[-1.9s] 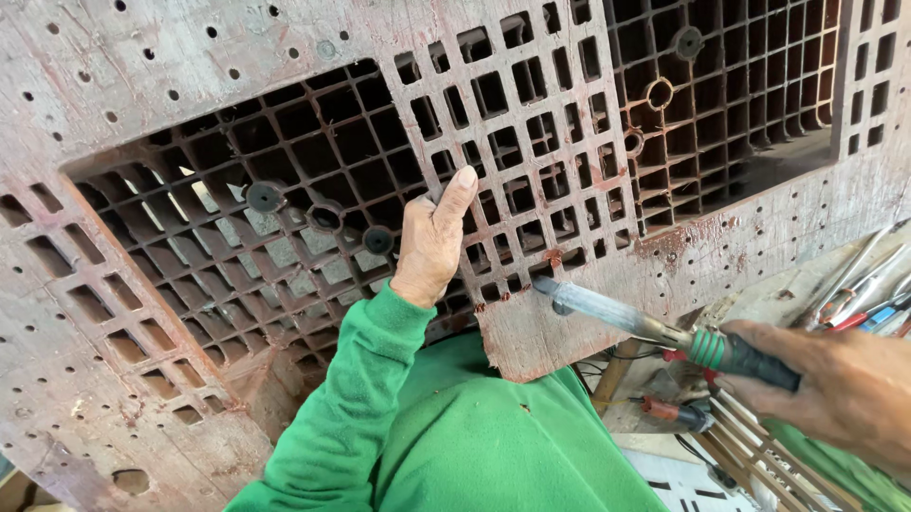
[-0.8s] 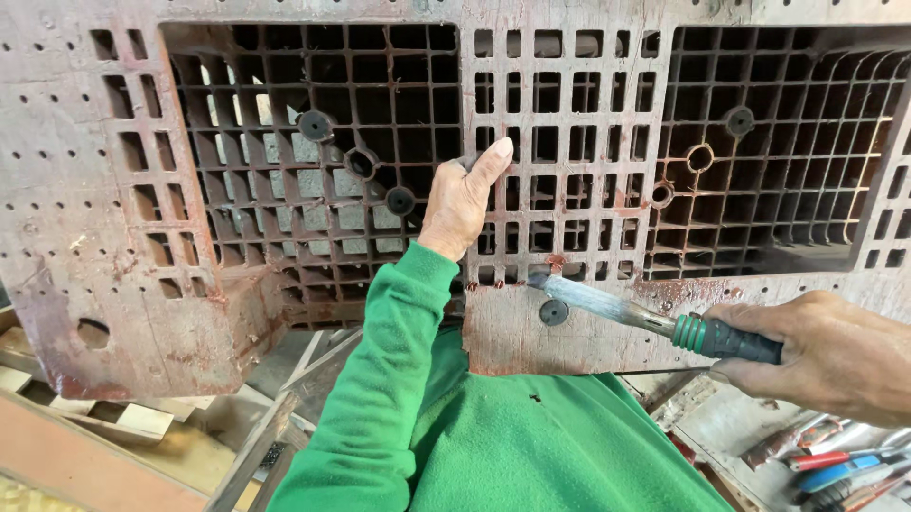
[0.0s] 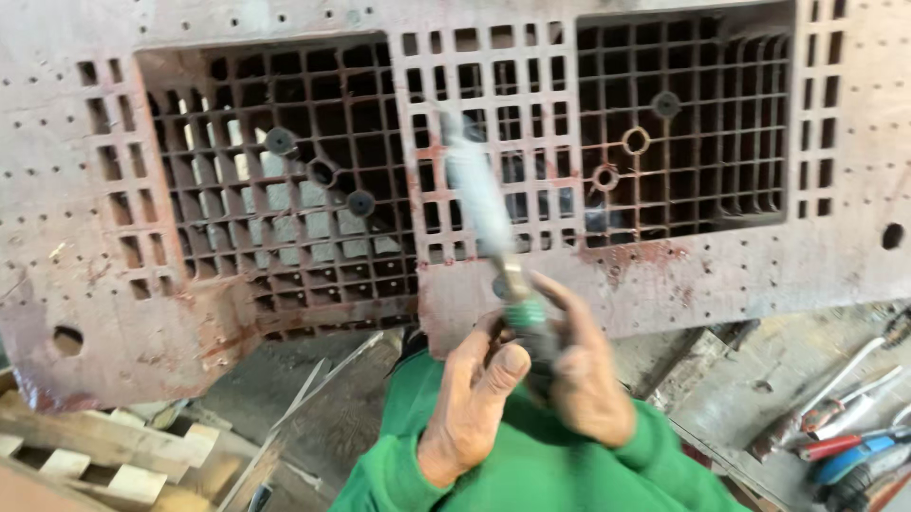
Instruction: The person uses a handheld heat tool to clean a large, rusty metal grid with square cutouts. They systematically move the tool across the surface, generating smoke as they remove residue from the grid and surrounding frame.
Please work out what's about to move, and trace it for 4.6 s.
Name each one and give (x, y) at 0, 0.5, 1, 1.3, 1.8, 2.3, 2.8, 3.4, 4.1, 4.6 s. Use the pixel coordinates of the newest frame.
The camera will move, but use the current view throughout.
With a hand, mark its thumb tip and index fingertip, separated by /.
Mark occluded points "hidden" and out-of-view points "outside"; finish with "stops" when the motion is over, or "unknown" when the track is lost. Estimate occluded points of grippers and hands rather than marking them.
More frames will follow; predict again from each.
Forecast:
soldering iron with green handle: (510, 277) (421, 286) (457, 353) (460, 351) (468, 350) (470, 346) (468, 341) (460, 338) (463, 342) (480, 359)
left hand: (509, 346)/(513, 325) (449, 353)/(430, 331) (452, 404)/(405, 350) (450, 404)/(413, 345) (457, 401)/(427, 342) (456, 398)/(430, 337) (449, 394)/(427, 331) (439, 392)/(416, 328) (446, 394)/(415, 334) (462, 408)/(433, 347)
right hand: (578, 362)/(543, 288) (580, 317)/(590, 277) (616, 272)/(616, 256) (618, 270)/(618, 254) (617, 267)/(617, 252) (616, 264)/(615, 250) (617, 267)/(617, 252) (618, 266)/(619, 252) stops

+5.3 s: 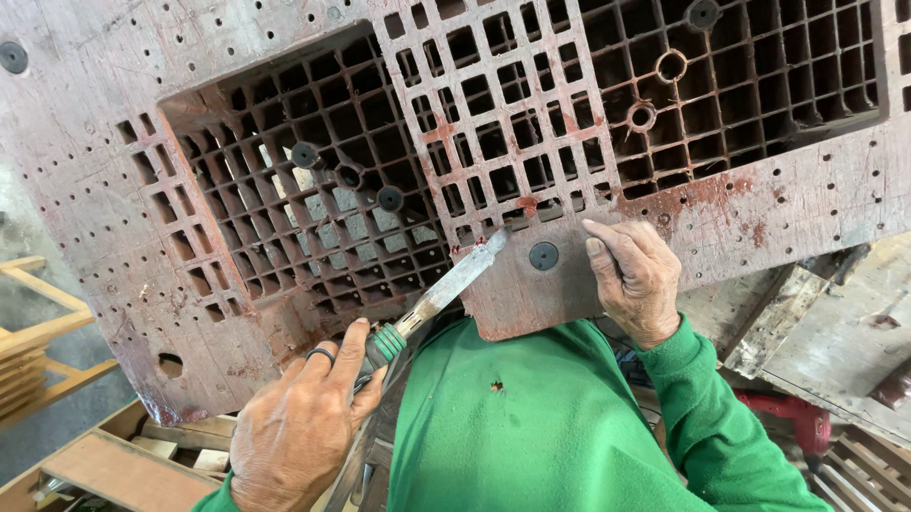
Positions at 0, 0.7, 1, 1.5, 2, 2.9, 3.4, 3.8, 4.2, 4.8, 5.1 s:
soldering iron with green handle: (407, 324) (415, 315) (401, 320) (378, 323) (378, 325) (394, 351) (396, 356) (386, 350) (384, 342) (388, 336) (388, 335)
left hand: (381, 377)/(360, 316) (389, 371)/(363, 308) (376, 375)/(351, 313) (357, 379)/(330, 320) (356, 377)/(332, 320) (369, 409)/(341, 344) (367, 415)/(344, 344) (354, 406)/(336, 335) (349, 397)/(334, 326) (357, 394)/(341, 321) (358, 393)/(340, 322)

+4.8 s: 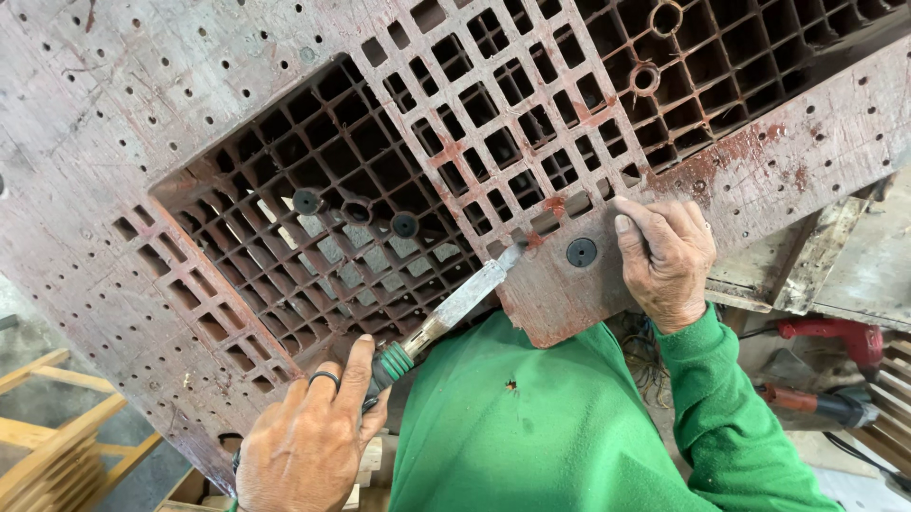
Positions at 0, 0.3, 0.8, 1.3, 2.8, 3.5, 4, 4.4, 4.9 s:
soldering iron with green handle: (414, 343) (414, 342) (412, 342) (416, 325) (432, 315) (435, 323) (420, 317) (416, 311) (415, 310)
left hand: (388, 401)/(367, 331) (389, 401)/(366, 334) (389, 401)/(363, 332) (390, 386)/(365, 317) (411, 368)/(383, 311) (421, 377)/(386, 326) (411, 372)/(372, 322) (405, 367)/(368, 317) (401, 366)/(366, 316)
right hand: (620, 216)/(619, 200) (620, 216)/(616, 200) (615, 219)/(614, 203) (614, 220)/(612, 204) (621, 224)/(618, 206) (619, 224)/(613, 208) (606, 227)/(597, 212) stops

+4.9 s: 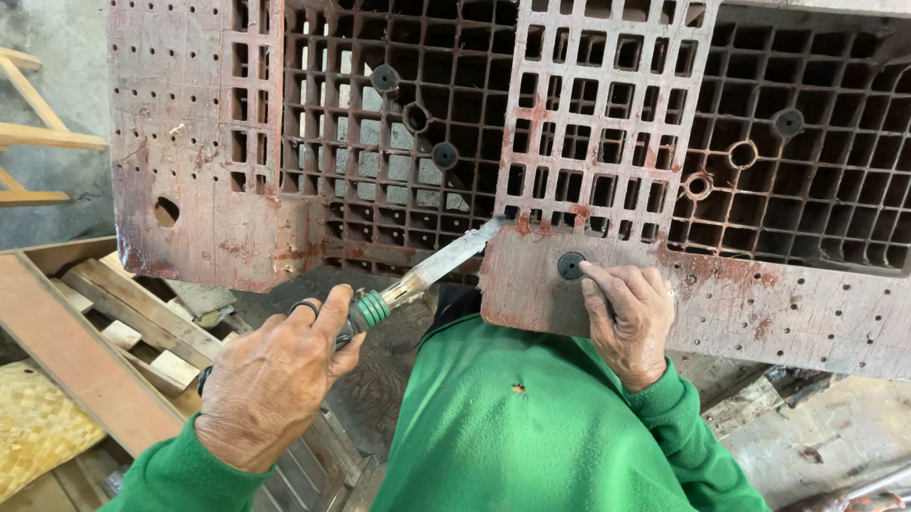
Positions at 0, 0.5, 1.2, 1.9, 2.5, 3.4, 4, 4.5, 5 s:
soldering iron with green handle: (393, 294) (390, 296) (392, 300) (396, 307) (394, 305) (371, 277) (418, 296) (430, 316) (459, 329)
left hand: (359, 345)/(342, 283) (351, 347)/(340, 281) (335, 346)/(337, 269) (342, 358)/(338, 283) (336, 353)/(339, 275) (319, 320)/(319, 254) (375, 337)/(377, 268) (407, 358)/(386, 305) (439, 364)/(436, 407)
right hand: (585, 281)/(583, 266) (592, 278)/(593, 262) (609, 272)/(614, 257) (607, 275)/(612, 260) (609, 280)/(615, 265) (620, 280)/(626, 266) (622, 281)/(627, 266) (618, 278)/(620, 264) (617, 275)/(618, 260)

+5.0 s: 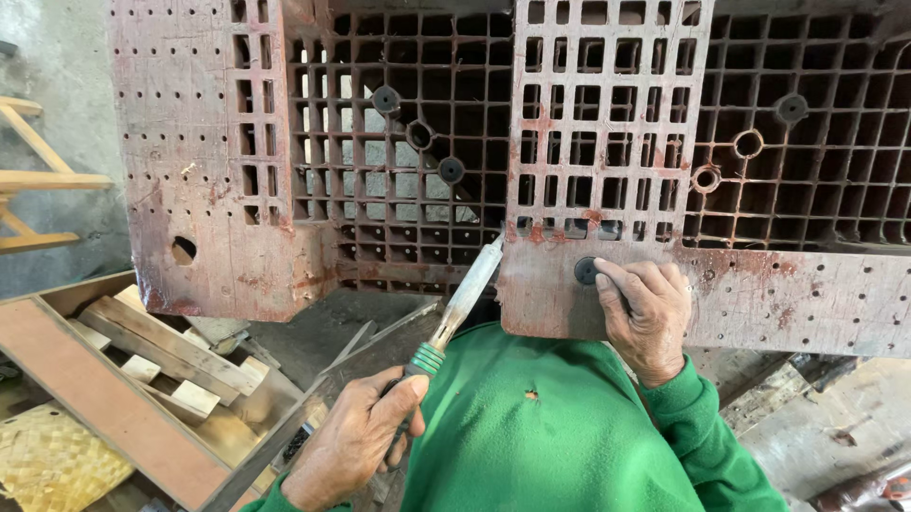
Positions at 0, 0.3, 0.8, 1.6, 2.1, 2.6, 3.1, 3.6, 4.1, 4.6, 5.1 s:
soldering iron with green handle: (438, 338) (441, 334) (449, 321) (570, 287) (683, 388) (673, 385) (662, 383) (528, 374) (529, 354) (541, 359) (535, 357)
left hand: (417, 375)/(417, 419) (414, 369)/(434, 393) (420, 353)/(450, 384) (517, 360)/(531, 283) (448, 341)/(458, 249) (431, 174)/(441, 165) (449, 159)/(464, 165) (456, 160)/(468, 170) (452, 156)/(464, 167) (454, 152)/(465, 156) (448, 148)/(458, 138)
right hand: (600, 277)/(599, 262) (600, 277)/(600, 262) (604, 275)/(602, 260) (591, 341)/(542, 290) (632, 371)/(638, 340) (634, 417)/(677, 373) (602, 469)/(658, 420) (546, 460)/(568, 371) (556, 442)/(567, 356) (567, 435)/(576, 359) (558, 430)/(571, 359)

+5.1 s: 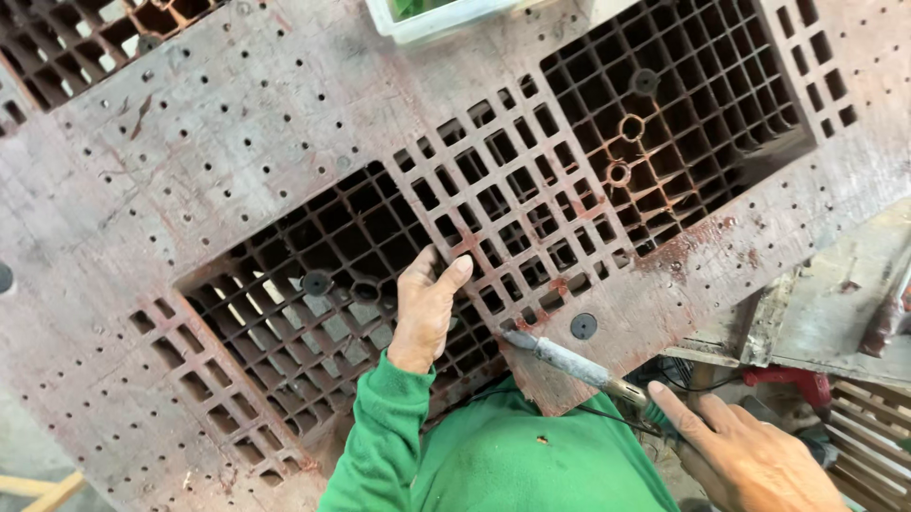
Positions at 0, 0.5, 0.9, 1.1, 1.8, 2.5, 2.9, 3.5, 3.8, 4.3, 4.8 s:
soldering iron with green handle: (629, 394) (635, 362) (761, 330) (774, 318) (843, 315) (861, 317) (840, 380) (836, 345) (828, 341) (830, 335) (865, 318)
large reddish-brown grid pallet: (448, 128) (448, 128) (448, 128) (448, 128) (448, 128) (477, 43) (533, 15) (608, 13) (643, 26) (733, 31) (733, 31)
left hand: (466, 261)/(464, 241) (451, 256)/(448, 240) (571, 254)/(568, 233) (640, 248)/(639, 227) (825, 224)/(809, 190) (821, 208)/(762, 214) (826, 183)/(756, 199) (807, 218)/(740, 221) (802, 220)/(744, 220) (855, 149)/(811, 166) (845, 153)/(801, 178)
right hand: (688, 455)/(663, 383) (647, 425)/(650, 368) (738, 383)/(738, 352) (757, 368)/(754, 336) (835, 355)/(805, 346) (841, 370)/(815, 333) (804, 424)/(804, 405) (828, 389)/(840, 361) (845, 381)/(845, 354) (852, 364)/(843, 341) (892, 350)/(894, 331)

